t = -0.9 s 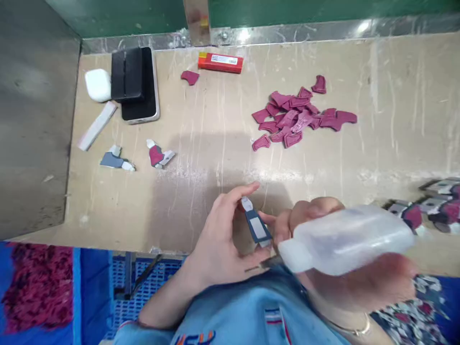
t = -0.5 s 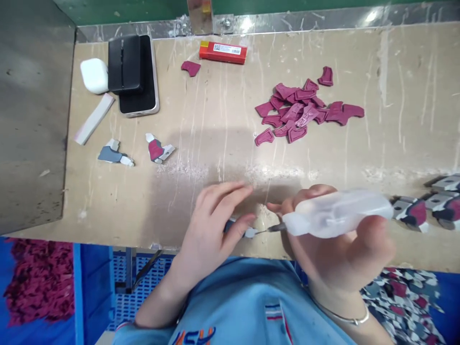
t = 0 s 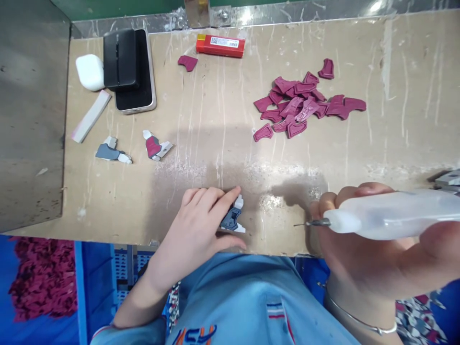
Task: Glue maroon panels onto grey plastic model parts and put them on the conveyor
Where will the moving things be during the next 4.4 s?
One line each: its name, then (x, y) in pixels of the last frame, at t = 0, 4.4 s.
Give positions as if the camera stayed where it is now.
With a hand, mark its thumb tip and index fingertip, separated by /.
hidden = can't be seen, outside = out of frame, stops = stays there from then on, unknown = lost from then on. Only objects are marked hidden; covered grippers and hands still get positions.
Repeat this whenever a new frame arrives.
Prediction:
translucent glue bottle: (395, 215) (351, 218)
grey plastic model part: (232, 217) (240, 205)
left hand: (252, 238)/(238, 193) (237, 212)/(232, 210)
right hand: outside/(358, 196) (299, 263)/(296, 218)

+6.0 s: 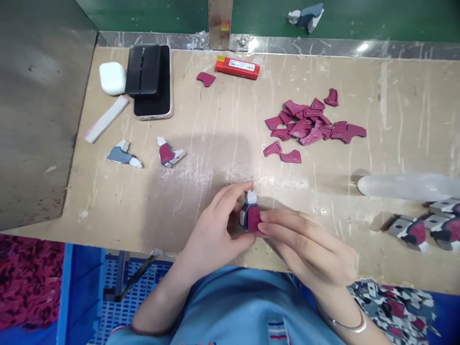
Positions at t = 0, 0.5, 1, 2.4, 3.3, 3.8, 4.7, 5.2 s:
grey plastic model part: (249, 213) (250, 213) (250, 212) (272, 219) (270, 220) (266, 231) (362, 228) (388, 223)
maroon panel: (254, 218) (253, 219) (254, 217) (266, 225) (266, 230) (275, 225) hidden hidden
left hand: (247, 227)/(256, 188) (248, 229)/(258, 189) (255, 235)/(259, 183) (273, 226)/(262, 214) (273, 240)/(261, 222) (273, 243)/(285, 240) (174, 178)/(170, 156) (132, 169)/(132, 157)
right hand: (266, 227)/(250, 228) (264, 228)/(250, 230) (260, 226)/(253, 233) (270, 222)/(279, 217) (276, 223)/(284, 220) (278, 220)/(283, 222) (372, 232)/(394, 235) unknown

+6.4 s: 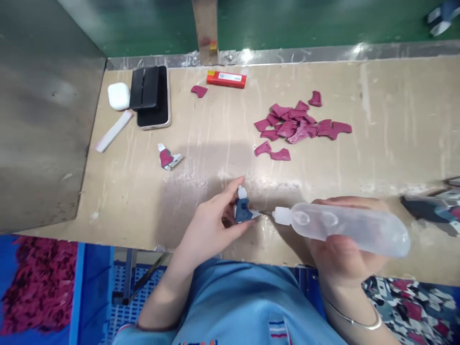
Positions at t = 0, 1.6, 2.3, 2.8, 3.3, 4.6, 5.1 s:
translucent glue bottle: (344, 227) hidden hidden (334, 231) (354, 223) (386, 180) (386, 180)
maroon panel: (280, 154) (280, 154) (280, 154) (280, 154) (280, 154) (271, 179) (243, 214)
left hand: (250, 221)/(245, 178) (250, 222)/(249, 179) (251, 222)/(250, 180) (248, 223)/(252, 180) (248, 224)/(250, 181) (249, 224)/(245, 180) (241, 228)/(246, 184)

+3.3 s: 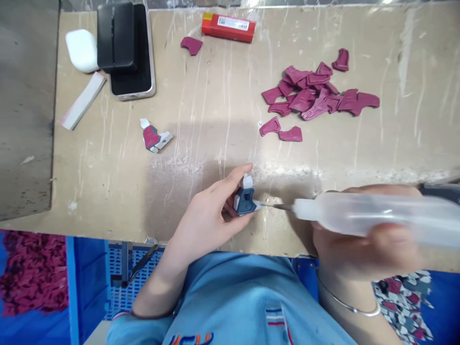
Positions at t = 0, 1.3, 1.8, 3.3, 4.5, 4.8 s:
translucent glue bottle: (381, 217) (420, 164) stops
grey plastic model part: (246, 198) (243, 200) (242, 201) (265, 210) (310, 218) (315, 207)
maroon panel: (290, 134) (280, 164) (247, 207) (255, 218) (310, 233) (332, 206)
left hand: (249, 214)/(253, 166) (250, 214)/(247, 165) (241, 218)/(248, 170) (255, 219)/(261, 201) (269, 198)/(259, 176) (273, 4)/outside
right hand: (377, 214)/(361, 199) (289, 186)/(265, 180) (259, 227)/(241, 220) (263, 222)/(280, 203) (320, 216)/(300, 209) (325, 212)/(317, 194)

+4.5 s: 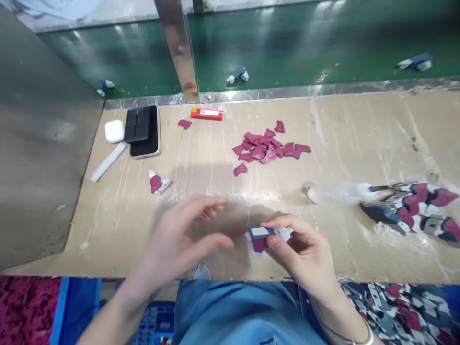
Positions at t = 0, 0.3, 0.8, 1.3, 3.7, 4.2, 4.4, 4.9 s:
translucent glue bottle: (339, 193) (339, 193) (339, 193) (339, 193) hidden hidden (315, 238) (103, 317)
grey plastic model part: (266, 236) (283, 229) (280, 232) (376, 214) hidden hidden hidden hidden
grey plastic model part: (238, 75) (235, 71) (234, 58) (230, 170) (233, 224) (235, 225) (232, 224) (222, 220)
maroon panel: (259, 244) (287, 227) hidden hidden hidden hidden hidden hidden
left hand: (235, 223)/(230, 208) (234, 102)/(238, 86) (245, 61)/(230, 49) (228, 180)/(205, 172) (239, 237)/(222, 224) (240, 238)/(223, 224) (239, 234)/(225, 215) (106, 299)/(128, 281)
right hand: (267, 233)/(263, 230) (289, 233)/(284, 219) (282, 245)/(269, 225) (350, 231)/(347, 218) unknown

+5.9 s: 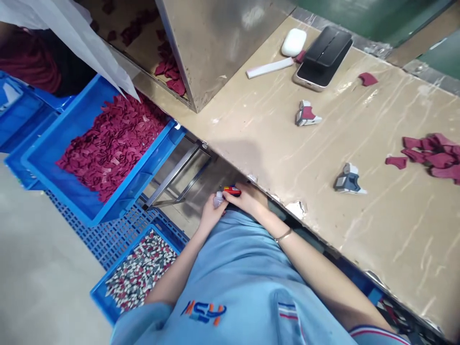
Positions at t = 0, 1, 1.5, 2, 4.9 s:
red lighter: (232, 192) (233, 188) (233, 188) (232, 188) (301, 140)
right hand: (223, 192)/(230, 192) (223, 189)/(227, 187) (222, 189)/(226, 186) (222, 189)/(225, 186) (381, 35)/(392, 27)

